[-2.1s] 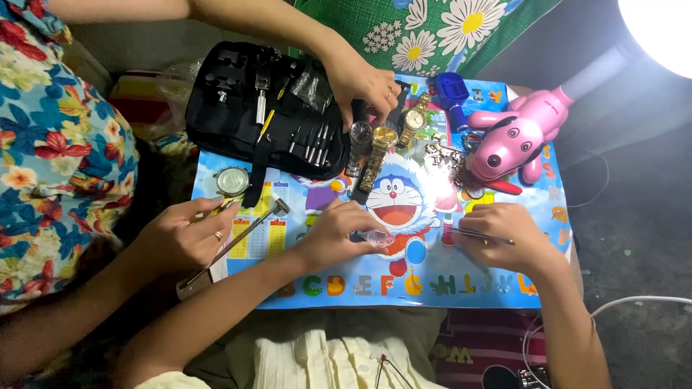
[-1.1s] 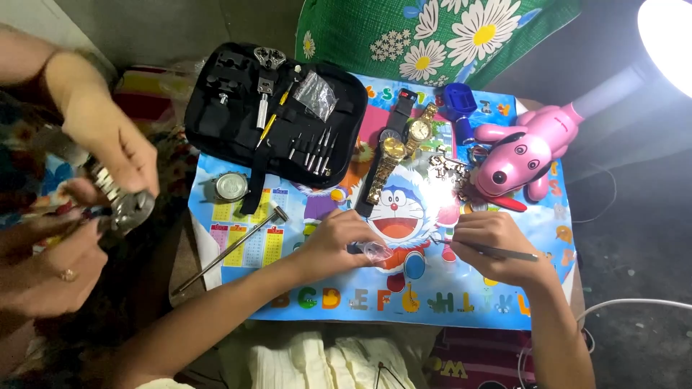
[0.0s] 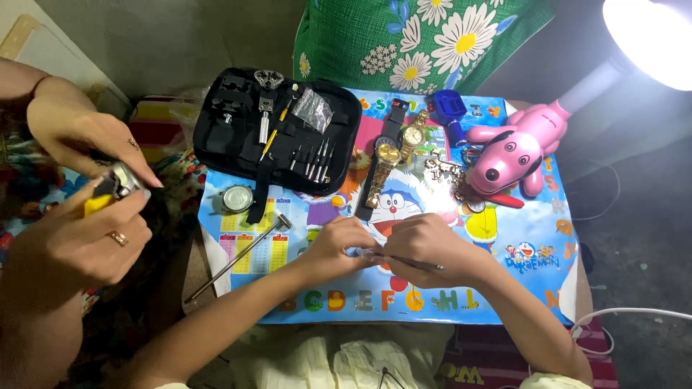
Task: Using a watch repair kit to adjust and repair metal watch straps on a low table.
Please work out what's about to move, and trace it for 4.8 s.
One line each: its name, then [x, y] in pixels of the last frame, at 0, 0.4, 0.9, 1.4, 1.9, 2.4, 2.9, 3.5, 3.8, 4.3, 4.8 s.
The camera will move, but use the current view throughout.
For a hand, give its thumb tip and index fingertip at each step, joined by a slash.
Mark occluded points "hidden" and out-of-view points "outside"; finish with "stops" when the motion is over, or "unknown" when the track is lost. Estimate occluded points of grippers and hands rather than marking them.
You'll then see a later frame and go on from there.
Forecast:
metal tweezers: [409, 261] [407, 257] [399, 248] [459, 212] [452, 218] [449, 212] [463, 217] [451, 241] [495, 229] [487, 228] [479, 236]
right hand: [390, 250]/[418, 267] [381, 251]/[389, 259] [370, 246]/[376, 245] [428, 214]/[436, 220] [428, 221]/[433, 225] [433, 215]/[446, 225] [440, 213]/[442, 228] [411, 240]/[406, 243] [463, 230]/[463, 240] [459, 227]/[472, 246] [469, 232]/[467, 237]

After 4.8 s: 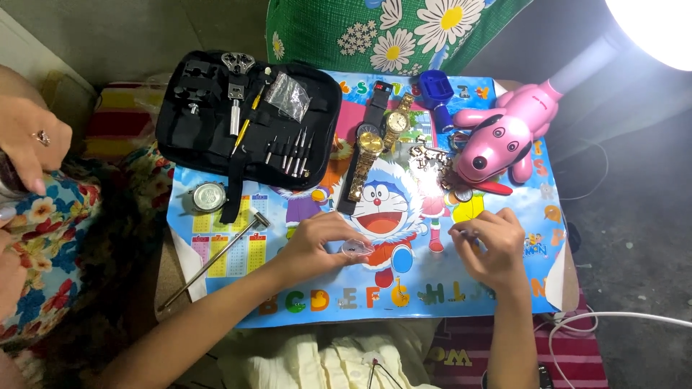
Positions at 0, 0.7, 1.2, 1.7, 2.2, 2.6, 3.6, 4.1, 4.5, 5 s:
metal tweezers: [465, 231] [478, 241] [473, 232] [435, 261] [450, 206] [445, 207] [420, 267] [411, 232] [407, 215] [407, 215]
small clear plastic parts bag: [356, 247] [355, 249] [355, 248] [355, 257] [355, 257] [358, 256] [358, 256] [349, 254] [343, 241] [334, 258]
left hand: [365, 260]/[368, 244] [364, 262]/[368, 246] [366, 261]/[367, 246] [367, 267]/[369, 252] [367, 266]/[370, 252] [368, 266]/[371, 252] [369, 262]/[370, 247] [366, 262]/[352, 259] [356, 253]/[359, 235] [331, 294]/[367, 252]
right hand: [455, 227]/[453, 232] [450, 242]/[441, 236] [446, 232]/[440, 233] [390, 263]/[378, 252] [418, 211]/[417, 205] [417, 211]/[419, 206] [375, 248]/[366, 246] [467, 209]/[466, 196] [419, 255]/[460, 210] [356, 290]/[362, 242]

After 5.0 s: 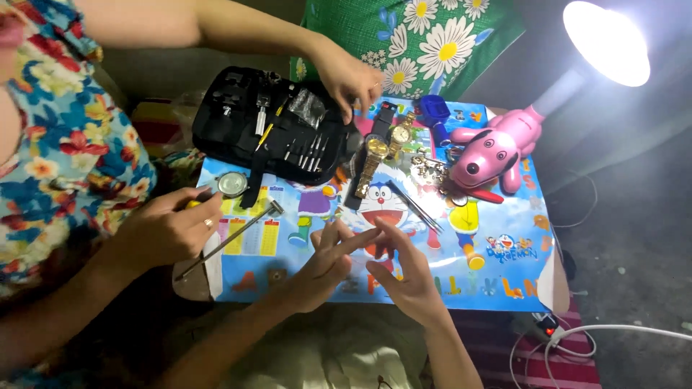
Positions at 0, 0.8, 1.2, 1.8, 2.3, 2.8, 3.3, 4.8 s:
small clear plastic parts bag: [348, 237] [333, 269] [337, 276] [330, 274] [343, 289] [344, 315] [356, 292] [291, 141]
silver metal-strap watch: [353, 140] [353, 140] [353, 140] [353, 140] [353, 140] [353, 140] [353, 140] [351, 155]
left hand: [349, 259]/[379, 232] [348, 275]/[350, 252] [347, 282]/[343, 257] [340, 279]/[333, 258] [344, 287]/[337, 277] [345, 316]/[336, 305] [352, 290]/[351, 295] [351, 187]/[354, 184]
right hand: [368, 269]/[376, 220] [357, 255]/[353, 257] [348, 263]/[347, 268] [347, 293]/[346, 272] [367, 280]/[365, 275] [364, 298]/[369, 300] [368, 292]/[371, 286] [402, 251]/[406, 238]

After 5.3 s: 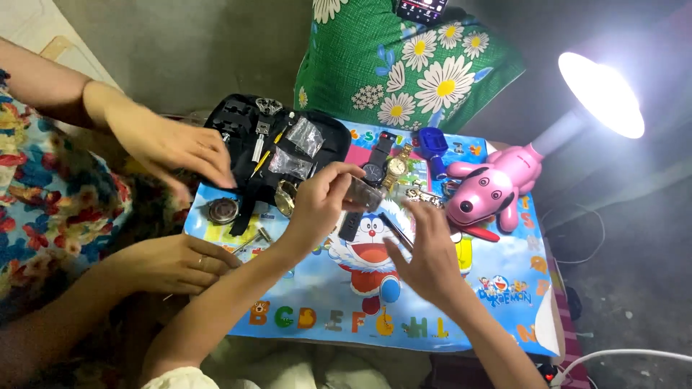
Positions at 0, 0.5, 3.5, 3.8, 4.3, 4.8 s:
silver metal-strap watch: [362, 194] [379, 248] [391, 299] [360, 288] [338, 286] [229, 216]
left hand: [345, 176]/[364, 174] [349, 237]/[363, 212] [288, 387]/outside [360, 307]/[349, 250] [310, 296]/[308, 279] [200, 226]/[218, 212]
right hand: [389, 239]/[401, 198] [403, 269]/[389, 233] [399, 303]/[392, 292] [376, 290]/[364, 284] [387, 259]/[393, 253] [387, 253]/[384, 251]

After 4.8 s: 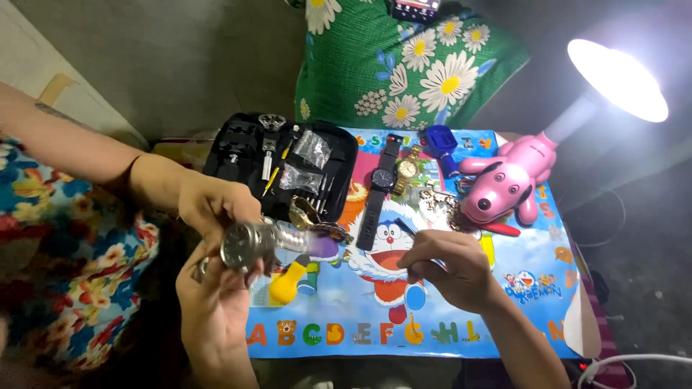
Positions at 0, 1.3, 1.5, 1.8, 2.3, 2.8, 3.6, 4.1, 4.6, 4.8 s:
silver metal-strap watch: [244, 244] [168, 191] [140, 209] [84, 219] [93, 209] [28, 197] stops
black-strap watch: [383, 178] [383, 178] [383, 178] [383, 178] [383, 178] [383, 178] [381, 186] [398, 169] [387, 243] [390, 239]
left hand: [217, 261]/[233, 243] [184, 239]/[198, 222] [173, 249]/[208, 230] [129, 267]/[161, 234] [117, 270]/[147, 246] [90, 285]/[116, 236] [351, 218]/[349, 203] [357, 206]/[347, 179] [385, 259]/[383, 232] [389, 255]/[388, 229]
right hand: [407, 270]/[404, 268] [221, 244]/[209, 210] [224, 278]/[196, 245] [174, 298]/[147, 267] [139, 295]/[115, 271] [231, 268]/[208, 250] [370, 191]/[375, 195] [400, 156]/[400, 160] [400, 207]/[388, 211] [416, 216]/[405, 206]

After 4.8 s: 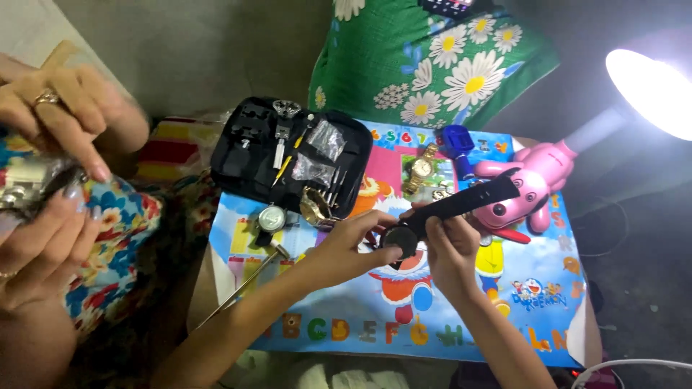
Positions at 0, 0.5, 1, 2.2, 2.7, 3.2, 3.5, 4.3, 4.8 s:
black-strap watch: [400, 240] [412, 227] [377, 264] [381, 282] [398, 283] [399, 287] [402, 291] [400, 290] [392, 288]
yellow-handled case opener knife: [289, 281] [289, 281] [289, 281] [442, 328] [427, 329] [420, 343] [402, 353] [404, 356] [433, 317]
left hand: [400, 258]/[400, 230] [397, 247]/[401, 222] [389, 291]/[397, 292] [376, 298]/[376, 263] [387, 301]/[400, 286] [390, 306]/[400, 296] [392, 310]/[398, 288] [394, 311]/[395, 282] [382, 300]/[392, 277]
right hand: [430, 220]/[420, 208] [435, 212]/[421, 208] [373, 251]/[359, 225] [434, 332]/[461, 340] [418, 323]/[438, 323] [419, 339]/[434, 325] [399, 347]/[410, 352] [398, 357]/[410, 357] [436, 326]/[432, 297]

